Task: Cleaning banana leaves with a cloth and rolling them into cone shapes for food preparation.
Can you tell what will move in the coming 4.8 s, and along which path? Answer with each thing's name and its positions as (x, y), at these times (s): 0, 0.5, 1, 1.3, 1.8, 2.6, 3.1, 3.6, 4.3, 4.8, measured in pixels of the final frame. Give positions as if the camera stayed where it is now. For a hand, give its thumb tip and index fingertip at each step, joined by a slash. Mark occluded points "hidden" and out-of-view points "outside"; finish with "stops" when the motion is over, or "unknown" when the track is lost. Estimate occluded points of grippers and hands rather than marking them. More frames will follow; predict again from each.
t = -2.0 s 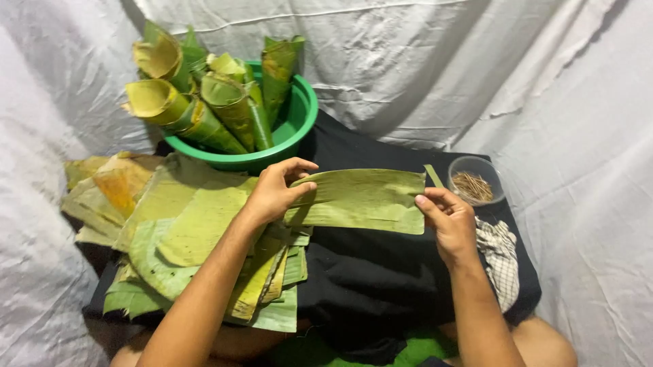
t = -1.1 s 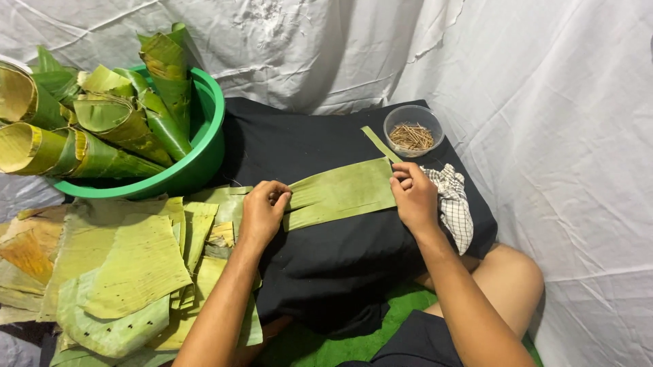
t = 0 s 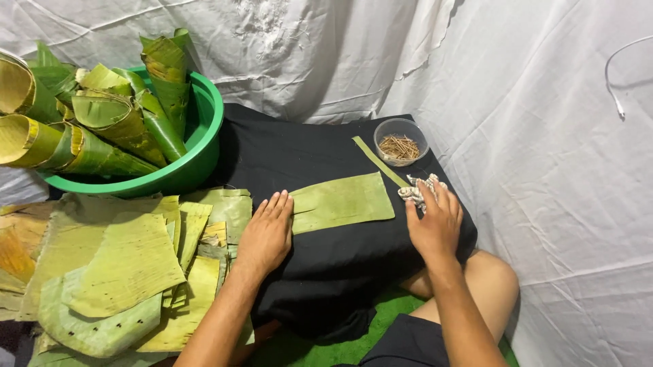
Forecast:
wide banana leaf piece: (339, 203) (340, 204) (345, 201) (327, 209) (336, 206) (325, 211) stops
thin banana leaf strip: (380, 164) (380, 164) (380, 164) (380, 164) (380, 164) (380, 164) (402, 168) (399, 170) (308, 141) (301, 155)
white checkered cloth: (422, 193) (450, 169) (288, 195) (332, 186) (384, 195) (402, 216) stops
left hand: (289, 222)/(291, 200) (292, 223)/(292, 204) (291, 226)/(289, 219) (294, 223)/(294, 203) (296, 225)/(296, 203) (344, 154)/(347, 150) (367, 144)/(362, 144) (365, 151)/(362, 148) (260, 145)/(265, 139) (262, 165)/(266, 162)
right hand: (410, 204)/(421, 186) (451, 185)/(456, 165) (295, 215)/(281, 198) (339, 206)/(329, 190) (395, 210)/(382, 194) (441, 188)/(438, 190) (424, 189)/(431, 191) (429, 195)/(431, 197) (354, 142)/(347, 139) (336, 148)/(334, 145)

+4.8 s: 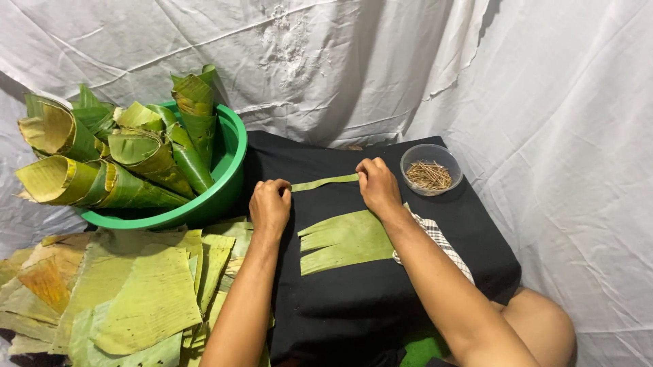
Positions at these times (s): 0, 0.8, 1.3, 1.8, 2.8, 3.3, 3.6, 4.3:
wide banana leaf piece: (349, 241) (349, 241) (358, 228) (362, 229) (371, 226) (356, 230) (358, 231) (362, 229)
white checkered cloth: (439, 243) (439, 243) (412, 245) (426, 232) (325, 246) (395, 235) (411, 236) (287, 285)
left hand: (286, 192)/(290, 188) (303, 200)/(309, 194) (306, 262)/(309, 235) (311, 260)/(310, 238) (309, 256)/(309, 236) (308, 257)/(308, 237) (307, 258)/(308, 238) (307, 267)/(307, 246)
right hand: (361, 174)/(359, 171) (362, 180)/(363, 165) (408, 263)/(410, 236) (438, 242)/(432, 223) (339, 255)/(324, 238) (409, 245)/(396, 226) (428, 245)/(413, 224) (322, 275)/(299, 254)

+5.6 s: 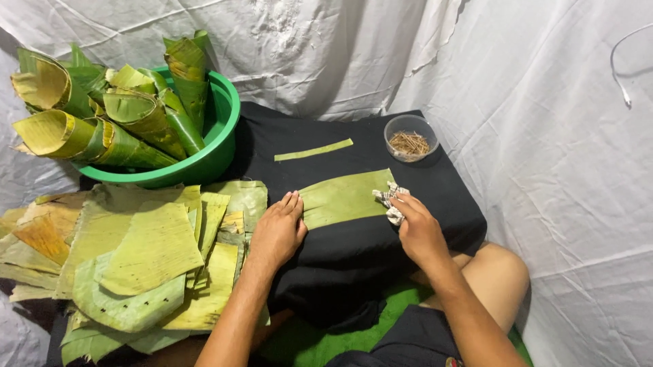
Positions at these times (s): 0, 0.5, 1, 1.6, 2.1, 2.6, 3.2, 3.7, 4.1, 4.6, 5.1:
wide banana leaf piece: (345, 199) (350, 198) (347, 200) (349, 199) (340, 169) (346, 199) (346, 201) (345, 203) (354, 200) (353, 200) (340, 207)
white checkered cloth: (393, 202) (423, 180) (447, 175) (447, 175) (447, 175) (447, 175) (441, 215) (436, 221) (291, 220) (299, 215) (345, 219)
left hand: (302, 221)/(301, 198) (302, 221)/(303, 198) (291, 190)/(295, 183) (301, 198)/(299, 195) (289, 187)/(293, 186) (298, 222)/(299, 218) (297, 221)/(296, 201) (296, 224)/(293, 202) (296, 225)/(291, 215) (298, 223)/(294, 208) (297, 222)/(293, 201)
right hand: (407, 219)/(390, 200) (428, 200)/(420, 179) (400, 172)/(396, 170) (389, 175)/(386, 171) (401, 165)/(391, 161) (419, 200)/(408, 187) (428, 200)/(418, 184) (441, 186)/(431, 166) (308, 195)/(290, 180) (310, 205)/(295, 192) (351, 201)/(337, 186)

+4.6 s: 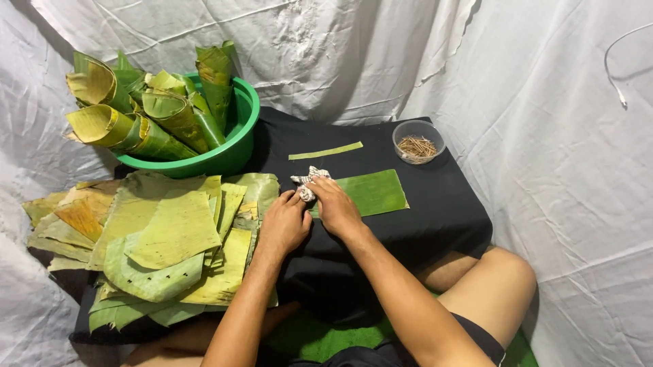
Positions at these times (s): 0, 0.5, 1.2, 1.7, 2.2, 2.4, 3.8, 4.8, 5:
wide banana leaf piece: (361, 195) (348, 201) (351, 197) (347, 200) (359, 192) (353, 192) (360, 190) (349, 190) (352, 192)
white checkered cloth: (309, 183) (347, 179) (394, 183) (346, 176) (318, 192) (341, 175) (324, 99) (376, 102) (395, 96)
left hand: (308, 214)/(306, 201) (307, 212)/(305, 194) (307, 213)/(306, 194) (308, 213)/(306, 195) (307, 212)/(305, 195) (308, 212)/(305, 192) (311, 208)/(306, 196) (309, 206)/(307, 186) (309, 206)/(307, 187)
right hand: (320, 198)/(307, 185) (359, 196)/(346, 181) (404, 198)/(392, 182) (364, 186)/(343, 169) (335, 209)/(321, 196) (357, 206)/(343, 191) (334, 189)/(316, 174) (400, 198)/(384, 182) (428, 185)/(411, 170)

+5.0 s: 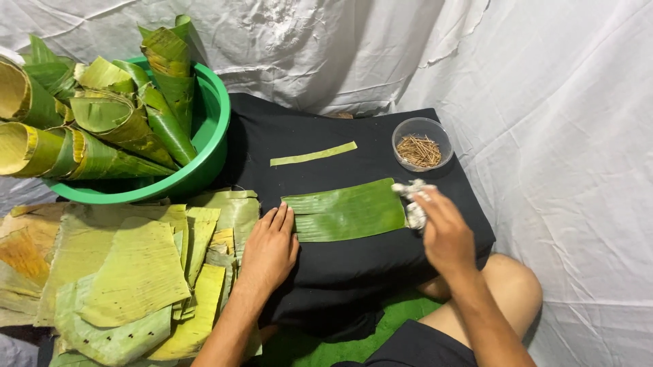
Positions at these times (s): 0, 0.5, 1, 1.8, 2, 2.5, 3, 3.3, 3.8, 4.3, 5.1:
wide banana leaf piece: (344, 212) (346, 210) (344, 215) (341, 193) (335, 205) (328, 224) (331, 218) (328, 206) (340, 202) (335, 200) (334, 205)
white checkered cloth: (414, 202) (451, 196) stops
left hand: (293, 235)/(290, 210) (283, 203)/(289, 192) (295, 207)/(292, 204) (345, 181)/(348, 176) (334, 190)/(337, 183) (323, 201)/(328, 183) (324, 199)/(325, 181) (316, 190)/(314, 170) (326, 198)/(321, 174) (315, 183)/(319, 165) (316, 187)/(313, 174)
right hand: (432, 214)/(413, 196) (414, 193)/(405, 187) (384, 197)/(385, 187) (371, 161)/(363, 148) (364, 168)/(358, 154) (357, 179)/(351, 173) (355, 171)/(345, 158) (366, 171)/(362, 169) (354, 175)/(355, 168) (354, 179)/(352, 174) (353, 179)/(346, 179)

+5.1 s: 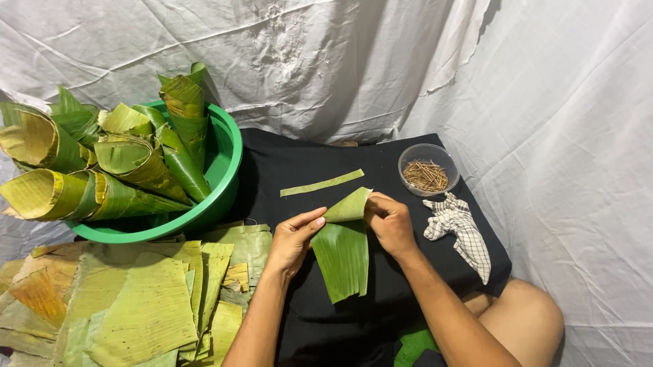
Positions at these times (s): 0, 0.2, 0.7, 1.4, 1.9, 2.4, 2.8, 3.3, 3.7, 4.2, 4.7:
wide banana leaf piece: (344, 236) (345, 234) (346, 230) (358, 235) (358, 232) (353, 198) (347, 194) (347, 192) (334, 205) (342, 222) (329, 224)
left hand: (325, 219)/(321, 206) (323, 219)/(320, 206) (321, 218)/(313, 204) (335, 229)/(332, 214) (332, 222)/(334, 214) (323, 216)/(329, 208) (335, 220)/(341, 216) (345, 224)/(332, 219) (338, 220)/(326, 203) (346, 236)/(343, 226) (336, 226)/(337, 222)
right hand: (361, 209)/(354, 210) (370, 203)/(361, 189) (363, 222)/(355, 203) (375, 209)/(359, 197) (366, 216)/(354, 209) (344, 228)/(346, 199) (340, 206)/(338, 198) (342, 209)/(343, 193) (345, 221)/(343, 213) (348, 214)/(347, 208) (339, 214)/(330, 205)

